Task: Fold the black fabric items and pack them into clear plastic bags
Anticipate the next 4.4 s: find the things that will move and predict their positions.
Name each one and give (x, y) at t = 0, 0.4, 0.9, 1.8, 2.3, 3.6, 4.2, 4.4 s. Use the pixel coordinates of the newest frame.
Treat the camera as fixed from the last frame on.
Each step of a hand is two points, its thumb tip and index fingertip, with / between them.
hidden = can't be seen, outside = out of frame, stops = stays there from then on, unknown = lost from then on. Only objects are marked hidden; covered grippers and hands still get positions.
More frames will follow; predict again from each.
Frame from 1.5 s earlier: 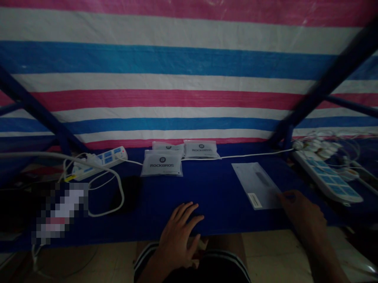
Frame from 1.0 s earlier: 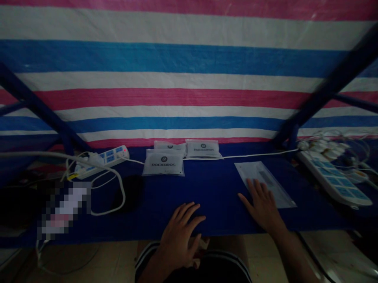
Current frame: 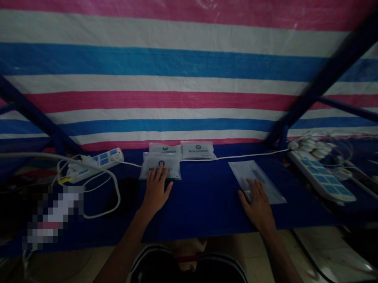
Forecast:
frosted ROCKBROS zip bag: (161, 165) (185, 194) (187, 198) (187, 200) (191, 189) (192, 185) (192, 189) (190, 195)
folded black fabric: hidden hidden hidden hidden hidden (190, 183) (190, 187) (188, 191)
left hand: (170, 181)/(169, 168) (189, 218)/(194, 199) (166, 183)/(163, 175) (164, 180)/(162, 180) (180, 207)/(186, 211) (191, 213)/(194, 220) (190, 219)/(196, 227) (187, 225)/(194, 233)
right hand: (239, 191)/(247, 180) (240, 191)/(246, 180) (241, 191)/(246, 181) (242, 191)/(247, 181) (243, 191)/(246, 183) (194, 209)/(199, 220) (198, 205)/(203, 218) (198, 205)/(204, 217)

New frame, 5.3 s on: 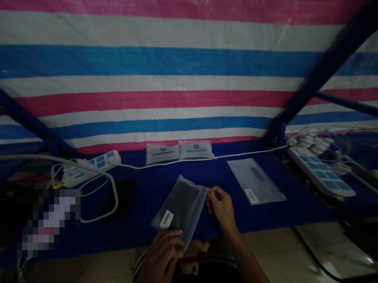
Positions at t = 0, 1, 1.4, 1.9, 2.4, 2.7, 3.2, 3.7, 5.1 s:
folded black fabric: (179, 205) (179, 203) (180, 204) (180, 205) (181, 205) (181, 206) (183, 207) (185, 208) (187, 210)
left hand: (174, 250)/(183, 257) (186, 245)/(192, 248) (168, 206)/(173, 200) (168, 206)/(172, 198) (168, 206)/(172, 198) (168, 206)/(171, 197) (166, 204)/(169, 197) (168, 206)/(171, 198) (167, 206)/(172, 204)
right hand: (206, 188)/(209, 198) (199, 195)/(199, 196) (199, 195)/(204, 193) (198, 196)/(196, 197) (197, 199)/(193, 198) (197, 197)/(194, 201) (195, 197)/(192, 201) (192, 195)/(190, 197) (191, 203)/(190, 205)

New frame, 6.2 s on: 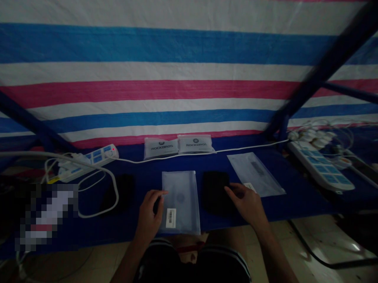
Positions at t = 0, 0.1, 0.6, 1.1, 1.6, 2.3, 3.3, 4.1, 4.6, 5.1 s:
frosted ROCKBROS zip bag: (180, 201) (181, 201) (186, 198) (188, 198) (187, 198) (172, 185) (172, 185) (194, 205) (198, 205) (200, 207)
folded black fabric: (216, 192) (217, 192) (219, 194) (221, 197) (222, 198) (193, 205) (138, 192) (127, 191) stops
left hand: (162, 197)/(168, 194) (163, 198)/(169, 193) (171, 203)/(176, 190) (176, 207)/(179, 190) (177, 207)/(179, 190) (175, 212)/(178, 199) (133, 189)/(130, 174) (126, 194)/(121, 178) (124, 196)/(124, 179) (160, 210)/(165, 195)
right hand: (225, 186)/(229, 188) (226, 187)/(232, 180) (215, 206)/(213, 198) (222, 198)/(232, 191) (222, 201)/(229, 197) (195, 209)/(200, 205) (192, 215)/(190, 208) (209, 236)/(193, 216) (207, 245)/(198, 216) (199, 186)/(191, 172)

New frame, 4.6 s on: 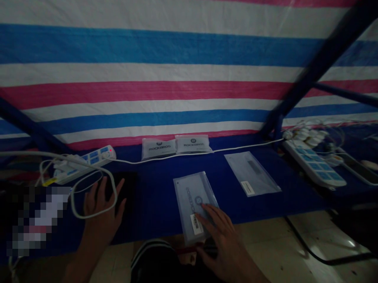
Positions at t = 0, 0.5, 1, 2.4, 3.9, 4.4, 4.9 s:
frosted ROCKBROS zip bag: (196, 204) (198, 207) (266, 140) (253, 172) stops
frosted ROCKBROS zip bag with black fabric: (193, 144) (193, 144) (193, 144) (193, 144) (191, 174) (189, 186) (189, 187)
left hand: (121, 198)/(121, 180) (158, 210)/(162, 196) (158, 209)/(162, 198) (158, 210)/(162, 197) (158, 210)/(162, 198) (160, 202)/(162, 192) (181, 205)/(186, 187)
right hand: (205, 244)/(196, 216) (197, 185)/(188, 172) (286, 140)/(285, 131) (227, 172)/(229, 159) (207, 184)/(207, 187) (203, 195)/(199, 182) (201, 195)/(198, 181)

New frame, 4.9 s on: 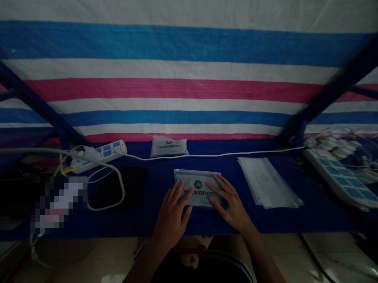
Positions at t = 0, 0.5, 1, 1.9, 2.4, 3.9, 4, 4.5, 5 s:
frosted ROCKBROS zip bag with black fabric: (197, 189) (199, 198) (206, 203) (173, 183) (176, 183) (178, 188) (178, 188) (179, 189) (179, 193)
left hand: (188, 206)/(194, 188) (174, 190)/(174, 178) (183, 184)/(184, 178) (183, 200)/(186, 203) (187, 207)/(192, 212) (183, 213)/(189, 220) (183, 214)/(189, 220) (183, 216)/(189, 221) (183, 220)/(189, 226)
right hand: (210, 198)/(206, 184) (217, 194)/(212, 189) (219, 192)/(215, 187) (223, 188)/(220, 186) (194, 207)/(194, 217) (195, 205)/(196, 213) (195, 205)/(196, 213) (196, 207)/(196, 214) (198, 202)/(199, 211)

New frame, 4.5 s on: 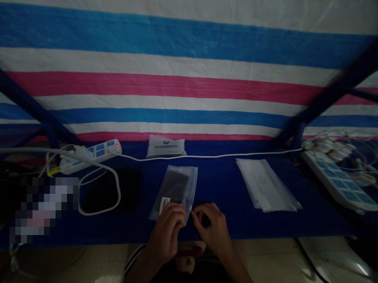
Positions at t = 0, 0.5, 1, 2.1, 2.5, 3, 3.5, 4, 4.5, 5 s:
frosted ROCKBROS zip bag with black fabric: (175, 192) (176, 196) (170, 213) (167, 219) (166, 218) (165, 216) stops
left hand: (179, 221)/(185, 226) (180, 226)/(186, 232) (166, 249)/(171, 257) (151, 254)/(154, 264) (149, 247)/(151, 256) (148, 245)/(149, 253) (143, 240)/(147, 247) stops
right hand: (193, 211)/(193, 218) (195, 205)/(196, 215) (195, 204)/(197, 215) (195, 208)/(193, 197) (195, 209)/(194, 199) (195, 208)/(194, 202) (196, 207)/(194, 201) stops

